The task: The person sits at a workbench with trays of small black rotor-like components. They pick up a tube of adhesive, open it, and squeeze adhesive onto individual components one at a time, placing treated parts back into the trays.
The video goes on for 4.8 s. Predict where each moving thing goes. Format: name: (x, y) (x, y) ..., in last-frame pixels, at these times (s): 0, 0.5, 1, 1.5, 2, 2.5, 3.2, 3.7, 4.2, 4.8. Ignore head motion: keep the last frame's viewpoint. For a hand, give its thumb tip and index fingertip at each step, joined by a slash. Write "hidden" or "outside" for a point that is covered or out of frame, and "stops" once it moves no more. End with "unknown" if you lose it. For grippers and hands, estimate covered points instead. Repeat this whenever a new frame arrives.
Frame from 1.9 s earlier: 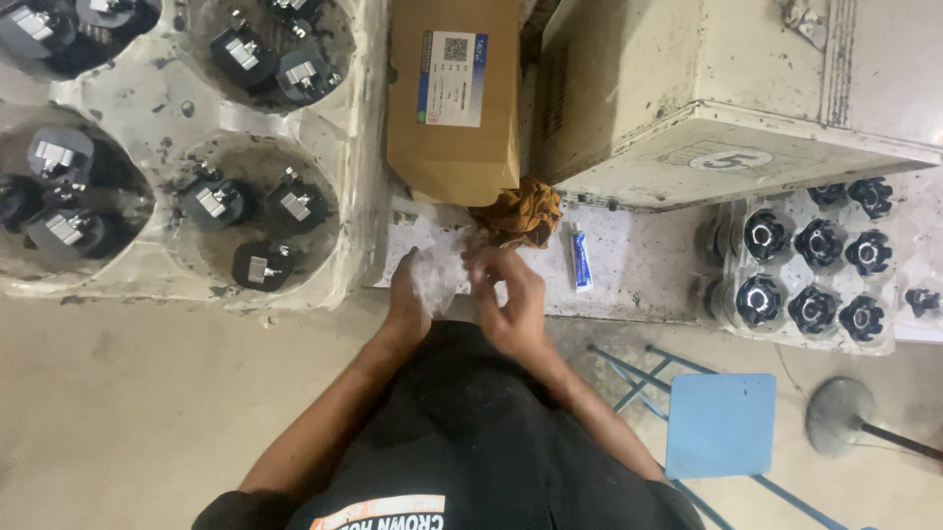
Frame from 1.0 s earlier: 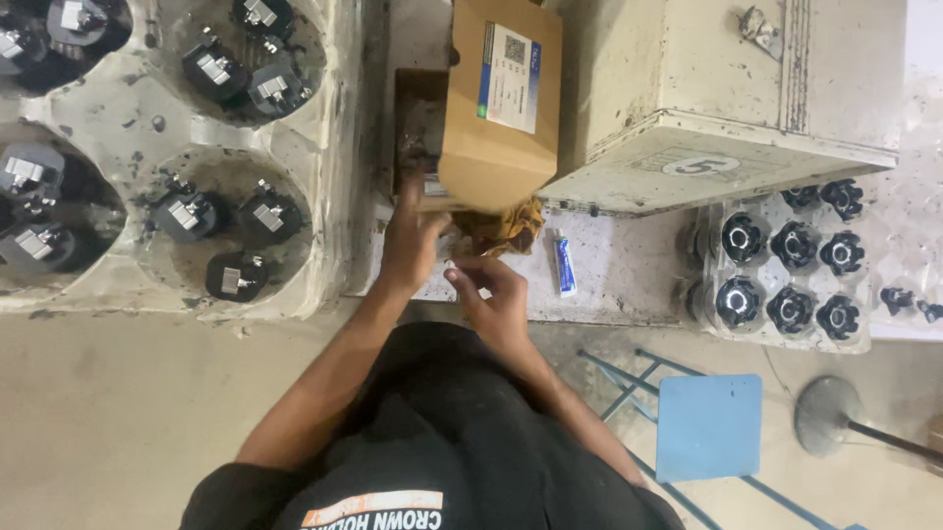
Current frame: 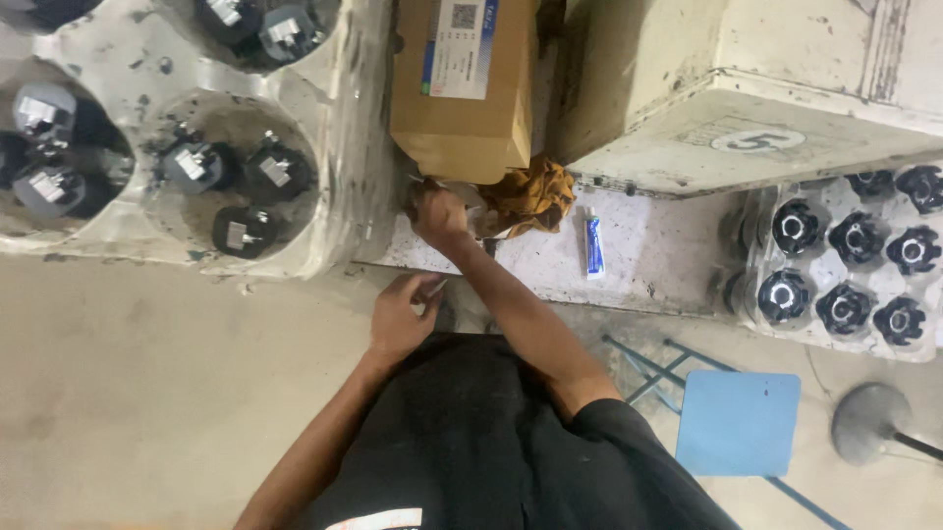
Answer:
translucent pointed nozzle: (438, 287) (513, 295) (536, 300) (534, 295) (534, 300) (534, 298) (534, 300) (543, 291) (573, 298) (593, 311)
small razor blade: (414, 197) (585, 273) (552, 300) (546, 296) (545, 298) (542, 300) (542, 300) (563, 267) (565, 244) (565, 244)
left hand: (438, 294)/(436, 276) (521, 301)/(519, 287) (535, 294)/(535, 288) (534, 292)/(532, 291) (534, 293)/(532, 292) (531, 298)/(533, 293) (528, 301)/(532, 296) (534, 299)/(537, 291) (570, 300)/(579, 295) (585, 308)/(589, 294)
right hand: (399, 188)/(411, 171) (578, 266)/(586, 254) (565, 301)/(563, 294) (562, 295)/(559, 288) (561, 296)/(558, 289) (560, 301)/(555, 292) (559, 301)/(554, 295) (576, 279)/(574, 263) (574, 283)/(572, 286) (592, 297)/(595, 295)

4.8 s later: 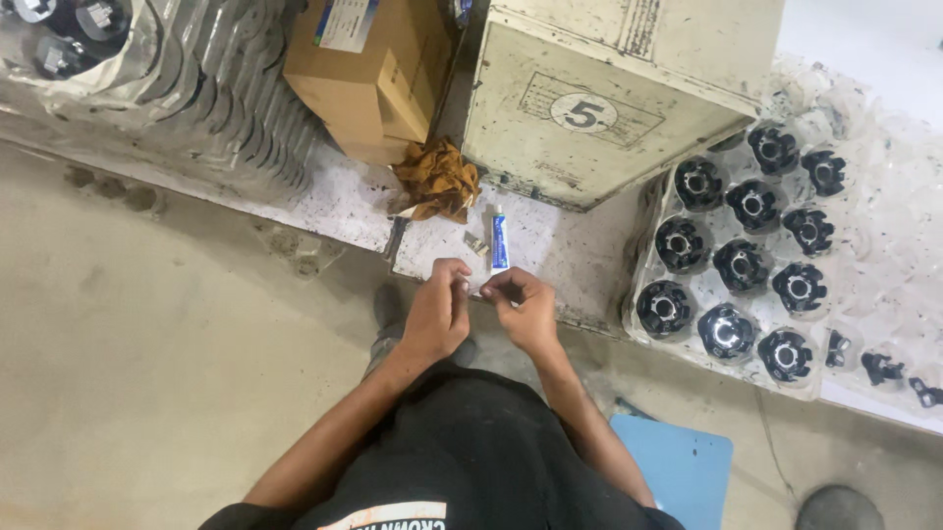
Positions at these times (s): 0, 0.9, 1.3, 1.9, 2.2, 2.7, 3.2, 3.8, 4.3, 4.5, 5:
blue and white adhesive tube: (500, 241) (500, 231) (516, 316) (510, 396) (487, 369) (509, 400) (493, 374) (483, 380) (460, 391) (439, 396) (433, 414)
translucent pointed nozzle: (467, 287) (438, 300) hidden hidden hidden hidden hidden hidden hidden hidden (365, 299)
small white tube cap: (498, 209) (488, 210) (500, 279) (481, 367) (477, 359) (473, 372) (482, 366) (470, 370) (446, 378) (413, 378) hidden
left hand: (462, 285)/(463, 269) (437, 297)/(446, 306) (472, 311)/(461, 285) (473, 371)/(481, 362) (470, 357)/(477, 352) (463, 371)/(474, 361) (476, 364)/(472, 354) (467, 355)/(461, 354) (445, 376)/(442, 373) (419, 364)/(412, 361) (399, 294)/(395, 295)
right hand: (487, 291)/(489, 288) (490, 226)/(500, 202) (514, 293)/(495, 281) (497, 357)/(477, 386) (484, 373)/(487, 366) (496, 372)/(480, 395) (486, 382)/(486, 369) (480, 397)/(494, 378) (455, 400)/(466, 386) (430, 407)/(448, 394) (423, 415)/(437, 406)

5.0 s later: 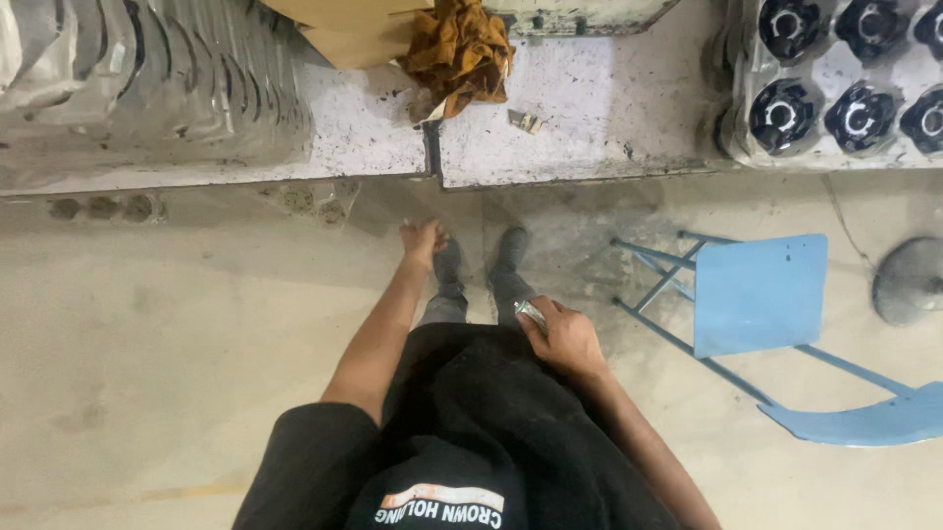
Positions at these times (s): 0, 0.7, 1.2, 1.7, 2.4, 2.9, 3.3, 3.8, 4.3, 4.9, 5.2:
blue and white adhesive tube: (530, 312) (575, 315) (677, 312) (806, 312) outside outside outside outside outside outside outside
translucent pointed nozzle: (408, 224) (520, 246) (645, 268) (807, 278) outside (933, 64) outside outside outside outside outside
left hand: (441, 206)/(437, 208) (521, 250)/(524, 250) (650, 285)/(654, 270) (805, 292)/(833, 259) outside (939, 84)/(931, 67) outside outside outside outside outside
right hand: (521, 317)/(530, 303) (562, 314)/(581, 290) (678, 318)/(712, 299) (809, 316)/(786, 297) outside/(932, 147) outside outside outside outside outside outside

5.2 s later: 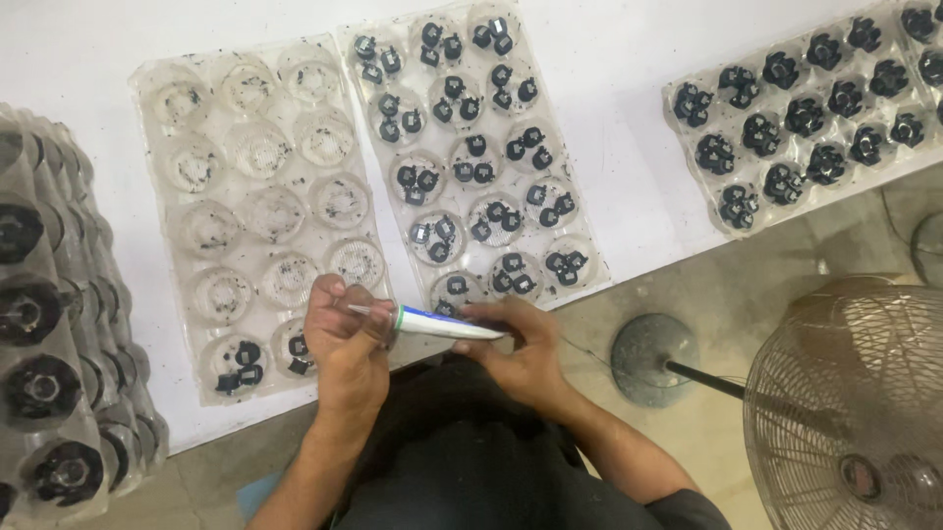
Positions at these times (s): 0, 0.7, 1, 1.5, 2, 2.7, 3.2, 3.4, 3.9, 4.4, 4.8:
blue and white adhesive tube: (443, 325) (530, 228) (567, 209) (624, 193) (635, 187) (592, 172) (667, 171) (671, 178) (671, 186) stops
translucent pointed nozzle: (367, 311) (469, 210) (531, 172) (607, 166) (616, 148) (552, 152) (590, 174) (597, 177) stops
small black component with label: (482, 35) (482, 35) (482, 35) (481, 40) (487, 83) (500, 166) (562, 151) (570, 150) stops
left hand: (381, 308)/(347, 289) (486, 210)/(445, 195) (553, 177)/(515, 146) (484, 55)/(480, 26) (464, 42)/(463, 31) (517, 187)/(484, 154) (563, 182)/(554, 124) (570, 178)/(562, 122) (578, 183)/(568, 122) (582, 187)/(567, 127) (580, 187)/(562, 131)
right hand: (463, 347)/(468, 312) (532, 244)/(542, 214) (580, 204)/(559, 221) (640, 198)/(619, 193) (644, 192)/(629, 188) (607, 181)/(594, 165) (674, 179)/(701, 161) (687, 179)/(709, 167) (716, 169)/(714, 181) (716, 175)/(716, 189) (714, 175)/(714, 189)

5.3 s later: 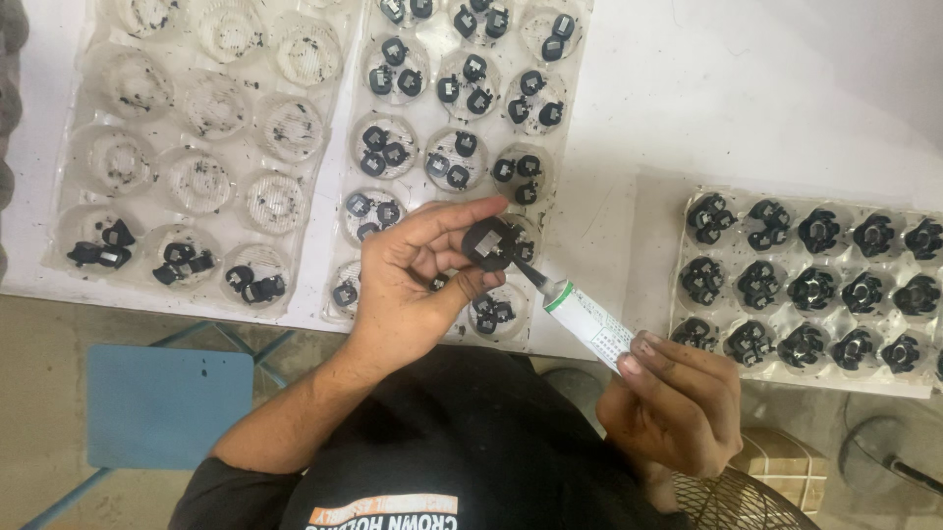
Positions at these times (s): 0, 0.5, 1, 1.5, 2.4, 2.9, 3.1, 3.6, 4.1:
blue and white adhesive tube: (591, 324) (607, 327) (603, 326) (604, 321) (672, 309) (664, 306) (671, 302) (680, 310) (565, 333)
translucent pointed nozzle: (533, 275) (549, 276) (548, 275) (550, 272) (618, 252) (623, 259) (640, 261) (685, 284) (498, 279)
small black component with label: (489, 243) (519, 275) (519, 273) (518, 269) (501, 85) (530, 25) (532, 23) (537, 14) (537, 14)
small black component with label: (553, 49) (553, 49) (553, 49) (553, 49) (553, 49) (553, 49) (553, 49) (553, 49) (429, 215)
left hand: (496, 274)/(502, 207) (510, 297)/(527, 241) (501, 288)/(526, 247) (499, 279)/(530, 247) (513, 102)/(501, 66) (530, 33)/(526, 14) (543, 35)/(534, 24) (559, 58)/(545, 46) (438, 248)/(438, 184)
right hand: (647, 347)/(636, 361) (656, 356)/(653, 370) (656, 354)/(653, 364) (652, 343)/(653, 359) (681, 330)/(710, 331) (673, 322)/(688, 315) (681, 317)/(686, 309) (682, 325)/(698, 312) (566, 341)/(599, 353)

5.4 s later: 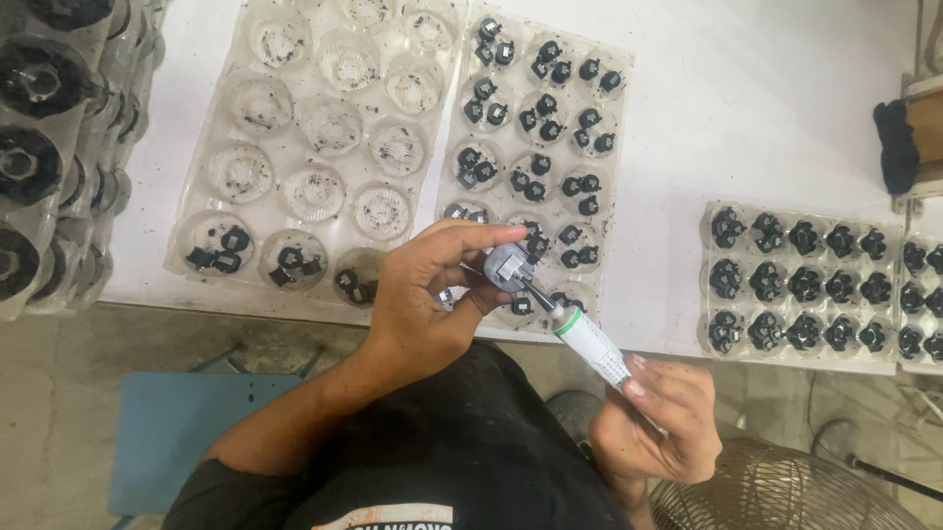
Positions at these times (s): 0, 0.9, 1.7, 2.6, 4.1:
blue and white adhesive tube: (594, 346) (597, 343) (593, 336) (595, 337) (579, 326)
translucent pointed nozzle: (542, 299) (545, 291) (543, 286) (544, 289) (529, 272)
small black component with label: (508, 266) (519, 288) (514, 282) (517, 255) (514, 240)
left hand: (504, 292)/(520, 234) (508, 308)/(527, 265) (489, 282)/(526, 264) (537, 268)/(500, 237) (519, 259)/(500, 216)
right hand: (631, 361)/(636, 381) (620, 356)/(640, 386) (620, 349)/(630, 371) (618, 355)/(638, 371) (600, 363)/(605, 361)

